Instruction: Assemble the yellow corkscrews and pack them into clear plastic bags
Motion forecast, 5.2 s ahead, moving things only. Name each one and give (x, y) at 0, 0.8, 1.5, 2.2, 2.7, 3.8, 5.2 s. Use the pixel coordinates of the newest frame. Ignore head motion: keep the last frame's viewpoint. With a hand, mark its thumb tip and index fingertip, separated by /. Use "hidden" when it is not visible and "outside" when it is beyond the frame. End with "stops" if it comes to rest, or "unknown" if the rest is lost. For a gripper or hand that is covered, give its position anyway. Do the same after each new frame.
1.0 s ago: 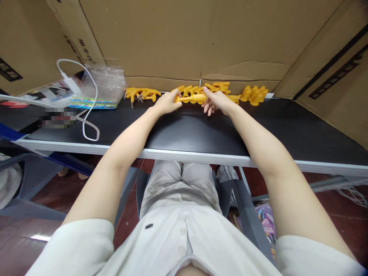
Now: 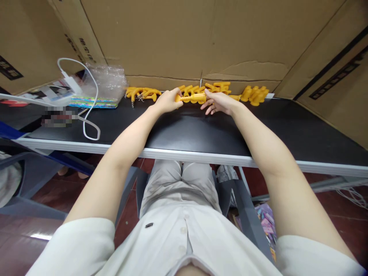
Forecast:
yellow T-handle corkscrew: (181, 98) (181, 99) (180, 98) (179, 99) (180, 99) (180, 99) (200, 81)
yellow corkscrew sleeve: (198, 97) (199, 98) (197, 97) (196, 98) (197, 98) (198, 98) (218, 82)
left hand: (178, 105)/(181, 98) (179, 106)/(182, 98) (181, 104)/(180, 96) (181, 105)/(180, 98) (182, 104)/(181, 97) (182, 105)/(182, 97) (181, 105)/(185, 88)
right hand: (196, 89)/(199, 100) (198, 83)/(197, 103) (199, 83)/(198, 103) (196, 98)/(199, 97) (197, 92)/(199, 98) (199, 88)/(201, 95) (219, 73)/(215, 82)

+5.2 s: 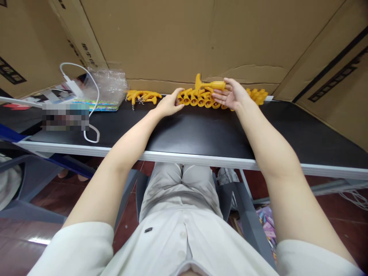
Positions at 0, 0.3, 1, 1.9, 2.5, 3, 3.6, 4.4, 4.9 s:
yellow T-handle corkscrew: (199, 84) (222, 76) (209, 79) (200, 87) (198, 90) stops
yellow corkscrew sleeve: (217, 85) (235, 83) (217, 87) (204, 93) stops
left hand: (181, 108)/(184, 91) (181, 109)/(185, 96) (181, 109)/(185, 98) (182, 108)/(185, 101) (182, 109)/(184, 102) (182, 109)/(184, 102) (182, 109)/(185, 103) (182, 109)/(184, 106) (155, 97)/(154, 91)
right hand: (218, 76)/(215, 85) (223, 80)/(226, 78) (208, 89)/(212, 81) (207, 99)/(205, 94) (241, 91)/(246, 84) (246, 100)/(248, 93) (246, 101)/(245, 91) (250, 97)/(249, 94) (245, 102)/(252, 94)

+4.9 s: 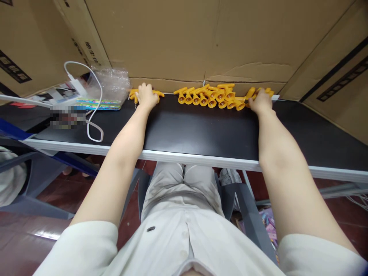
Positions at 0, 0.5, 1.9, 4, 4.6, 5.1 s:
yellow T-handle corkscrew: hidden (146, 93) (154, 74) (153, 79) (168, 84) (177, 87)
yellow corkscrew sleeve: hidden (252, 99) (252, 99) (201, 103) (199, 103) (198, 101)
left hand: (158, 96)/(156, 90) (156, 98)/(154, 104) (157, 90)/(153, 80) (159, 80)/(154, 84) (177, 83)/(172, 84) (187, 83)/(183, 90)
right hand: (249, 101)/(257, 93) (246, 106)/(254, 97) (245, 105)/(253, 98) (200, 110)/(200, 106) (197, 108)/(196, 103) (193, 105)/(194, 101)

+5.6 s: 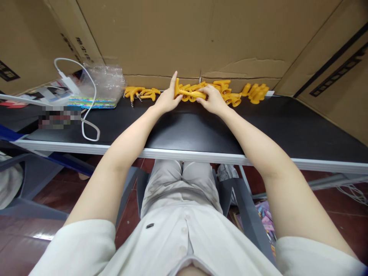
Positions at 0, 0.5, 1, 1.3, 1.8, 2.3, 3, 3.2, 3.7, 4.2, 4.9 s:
yellow T-handle corkscrew: (178, 89) (177, 91) (177, 95) (178, 94) (178, 94) (177, 94) (178, 97) stops
left hand: (183, 97)/(179, 79) (175, 98)/(178, 84) (178, 102)/(178, 95) (176, 102)/(180, 92) (176, 102)/(179, 93) (176, 101)/(178, 93) (176, 104)/(178, 95) (177, 104)/(179, 95) (177, 104)/(179, 95) stops
right hand: (191, 100)/(194, 92) (189, 94)/(196, 87) (191, 96)/(198, 95) (193, 96)/(197, 91) (192, 87)/(199, 96) (197, 81)/(197, 98) (197, 84)/(197, 103) (195, 87)/(197, 100) (197, 84)/(198, 102) (196, 90)/(197, 101) (194, 91)/(200, 99)

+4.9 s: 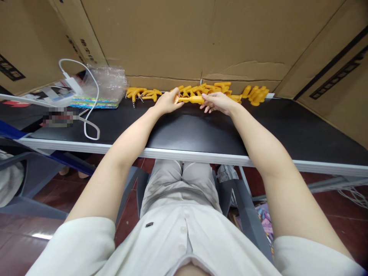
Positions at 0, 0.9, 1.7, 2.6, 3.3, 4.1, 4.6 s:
right hand: (195, 92)/(201, 100) (194, 96)/(202, 99) (196, 91)/(201, 102) (198, 101)/(200, 100) (199, 87)/(201, 98) (196, 94)/(200, 99) (199, 93)/(202, 98)

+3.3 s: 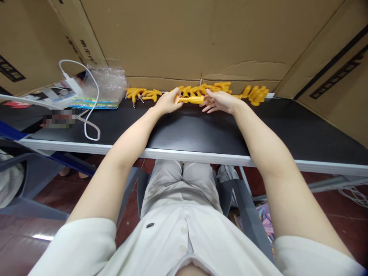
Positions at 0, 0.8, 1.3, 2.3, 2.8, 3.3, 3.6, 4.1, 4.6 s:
yellow T-handle corkscrew: (179, 99) (180, 99) (180, 99) (207, 68) (199, 83) stops
yellow corkscrew sleeve: (197, 99) (196, 99) (197, 98) (220, 70) (203, 89) stops
left hand: (180, 104)/(181, 97) (180, 104)/(182, 97) (181, 104)/(182, 96) (180, 103)/(182, 100) (180, 104)/(180, 106) stops
right hand: (199, 87)/(201, 98) (196, 94)/(200, 99) (199, 93)/(202, 98) (199, 71)/(200, 66) (199, 93)/(195, 88) (201, 96)/(198, 90) (214, 87)/(216, 79) (247, 92)/(249, 85) (245, 96)/(250, 88)

